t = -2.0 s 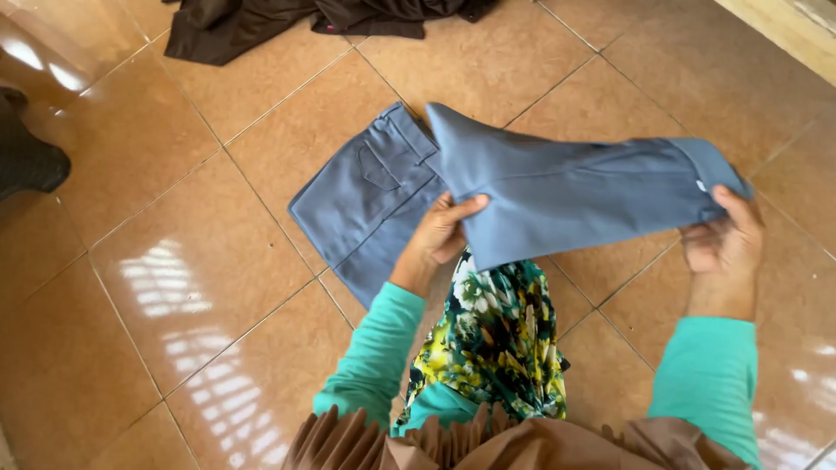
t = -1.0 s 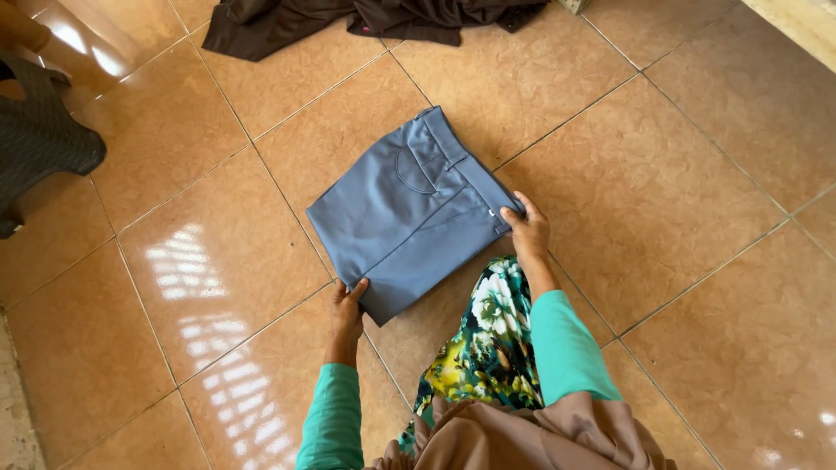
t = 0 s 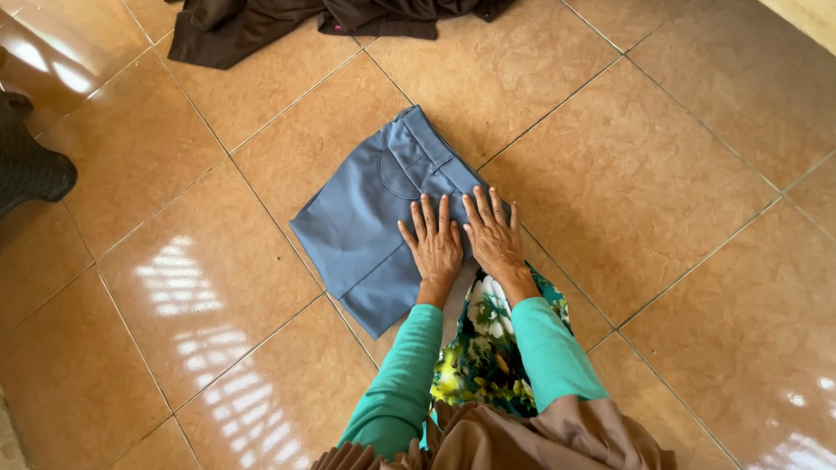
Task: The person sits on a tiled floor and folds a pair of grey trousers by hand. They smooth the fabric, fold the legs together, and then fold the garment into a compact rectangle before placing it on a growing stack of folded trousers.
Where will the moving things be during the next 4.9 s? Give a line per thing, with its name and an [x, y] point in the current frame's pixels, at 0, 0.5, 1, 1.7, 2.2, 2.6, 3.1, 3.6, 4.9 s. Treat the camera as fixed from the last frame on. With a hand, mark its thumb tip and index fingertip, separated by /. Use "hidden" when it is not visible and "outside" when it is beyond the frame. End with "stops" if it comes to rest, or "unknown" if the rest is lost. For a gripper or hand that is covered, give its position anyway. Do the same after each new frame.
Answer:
left hand: [453, 225]/[444, 197] [485, 217]/[474, 187] [578, 239]/[582, 212] [757, 413]/[773, 387] outside outside outside outside outside
right hand: [466, 226]/[464, 197] [497, 218]/[505, 188] [587, 245]/[611, 223] [781, 437]/[827, 440] outside outside outside outside outside

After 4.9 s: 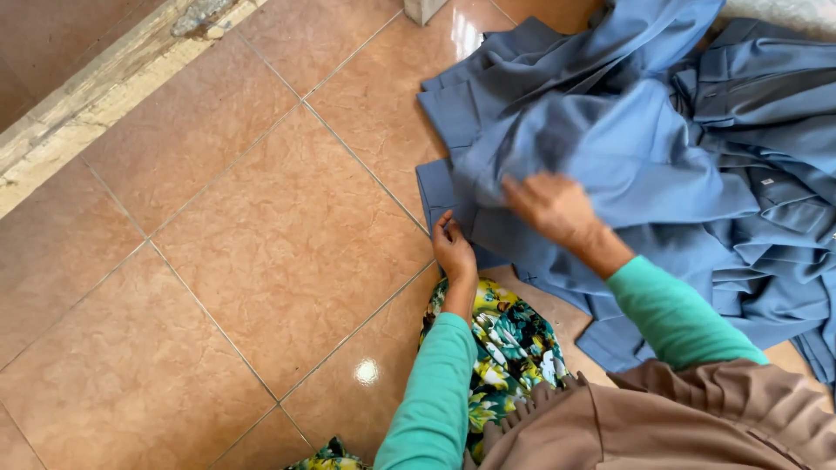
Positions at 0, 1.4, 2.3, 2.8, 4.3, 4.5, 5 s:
grey-blue trousers with pointed back pocket: [601, 176] [416, 213] [368, 244] [374, 242] [311, 295] [307, 297] [226, 342]
left hand: [449, 222]/[449, 212] [269, 314]/[245, 313] [243, 356]/[227, 365] [249, 357]/[232, 366] [242, 392]/[297, 375] [260, 365]/[286, 374] [193, 423]/[213, 421]
right hand: [513, 196]/[506, 182] [323, 326]/[283, 308] [372, 329]/[377, 335] [376, 323]/[372, 324] [297, 376]/[303, 379] [297, 381]/[307, 381] [309, 371]/[303, 371]

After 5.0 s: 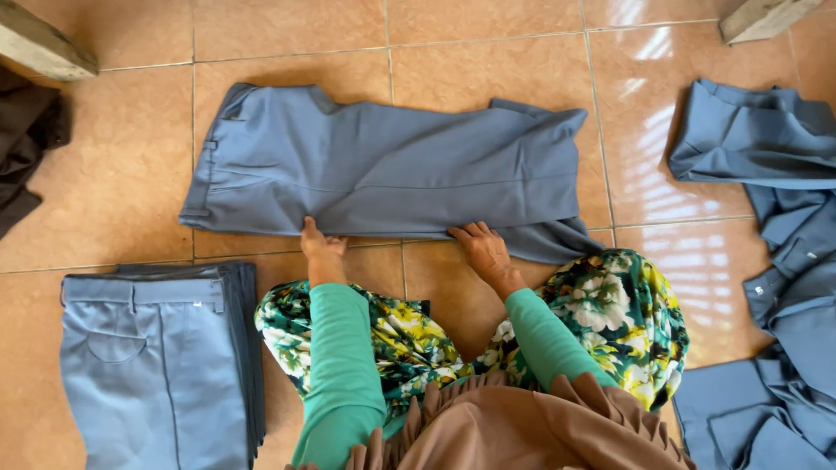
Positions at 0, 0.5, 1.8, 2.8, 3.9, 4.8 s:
grey-blue trousers with pointed back pocket: [389, 170] [360, 173] [354, 185] [361, 175] [361, 175] [364, 190]
left hand: [308, 213]/[311, 225] [402, 203]/[398, 230] [405, 210]/[403, 227] [329, 228]/[342, 236] [325, 222]/[339, 223] [316, 222]/[331, 223]
right hand: [460, 235]/[453, 233] [460, 226]/[454, 215] [520, 236]/[526, 232] [525, 195]/[519, 192] [523, 90]/[537, 83] [552, 233]/[555, 236]

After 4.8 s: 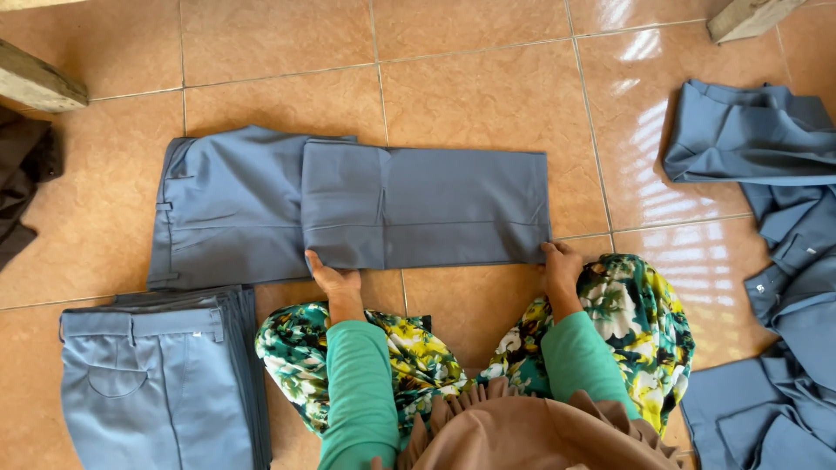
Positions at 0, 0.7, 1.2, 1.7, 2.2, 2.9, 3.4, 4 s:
grey-blue trousers with pointed back pocket: [353, 209] [358, 209] [362, 213] [365, 200] [370, 193] [367, 199] [364, 213] [392, 220]
left hand: [305, 244]/[321, 243] [303, 243]/[319, 251] [351, 265]/[334, 284] [509, 239]/[512, 213] [396, 159]/[382, 136] [418, 166]/[401, 144] [414, 219]/[404, 196] [437, 224]/[425, 211]
right hand: [543, 241]/[547, 244] [532, 221]/[552, 225] [541, 235]/[559, 235] [537, 233]/[556, 234] [540, 232]/[557, 235] [538, 234]/[554, 236] [542, 233]/[559, 234] [589, 207]/[603, 212]

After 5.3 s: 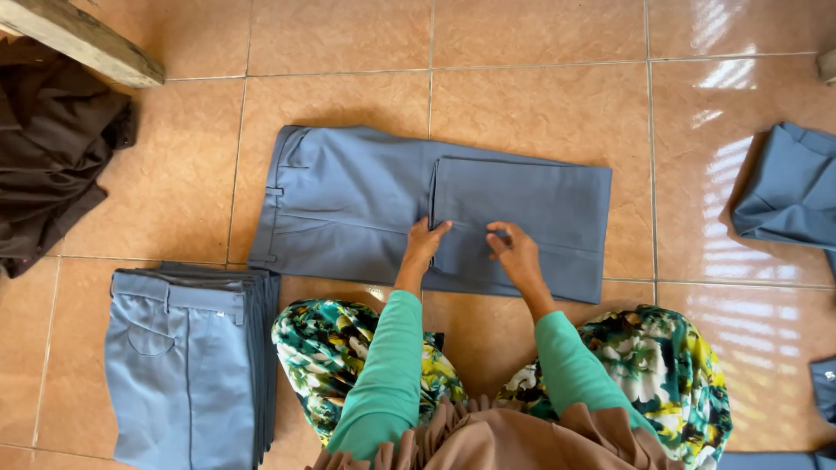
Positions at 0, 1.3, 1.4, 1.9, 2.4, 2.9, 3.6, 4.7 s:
grey-blue trousers with pointed back pocket: [431, 215] [431, 211] [431, 211] [431, 211] [431, 211] [468, 242] [482, 247] [469, 238]
left hand: [444, 221]/[437, 219] [504, 208]/[504, 182] [494, 202]/[497, 176] [468, 234]/[459, 208] [484, 268]/[470, 239] [508, 309]/[495, 275] [508, 241]/[518, 238] [386, 176]/[375, 173]
right hand: [488, 236]/[489, 225] [508, 201]/[515, 179] [530, 199]/[536, 175] [507, 232]/[516, 207] [586, 236]/[594, 214] [651, 265]/[664, 265] [526, 226]/[546, 214] [493, 182]/[493, 173]

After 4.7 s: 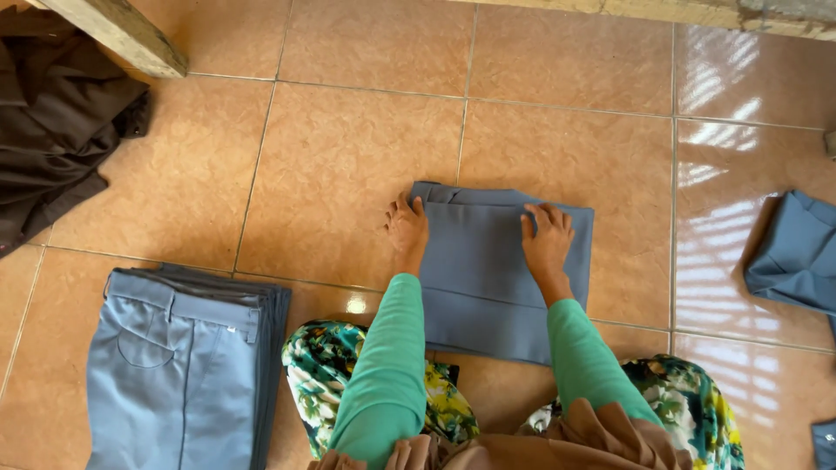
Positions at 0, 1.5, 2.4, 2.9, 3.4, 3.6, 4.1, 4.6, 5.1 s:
grey-blue trousers with pointed back pocket: [499, 272] [495, 270] [495, 270] [486, 269] [503, 273] [502, 281] [464, 293] [499, 245] [508, 258]
left hand: [416, 199]/[403, 194] [456, 238]/[446, 212] [427, 279]/[411, 259] [402, 280]/[389, 267] [457, 301]/[420, 293] [457, 307]/[443, 307] [482, 295]/[430, 284] [508, 324]/[502, 327] [434, 320]/[411, 299]
right hand: [525, 217]/[526, 208] [556, 249]/[574, 230] [519, 311]/[529, 283] [519, 317]/[528, 290] [525, 348]/[551, 301] [526, 369]/[547, 309] [518, 345]/[516, 318] [545, 311]/[542, 295] [569, 320]/[580, 308]

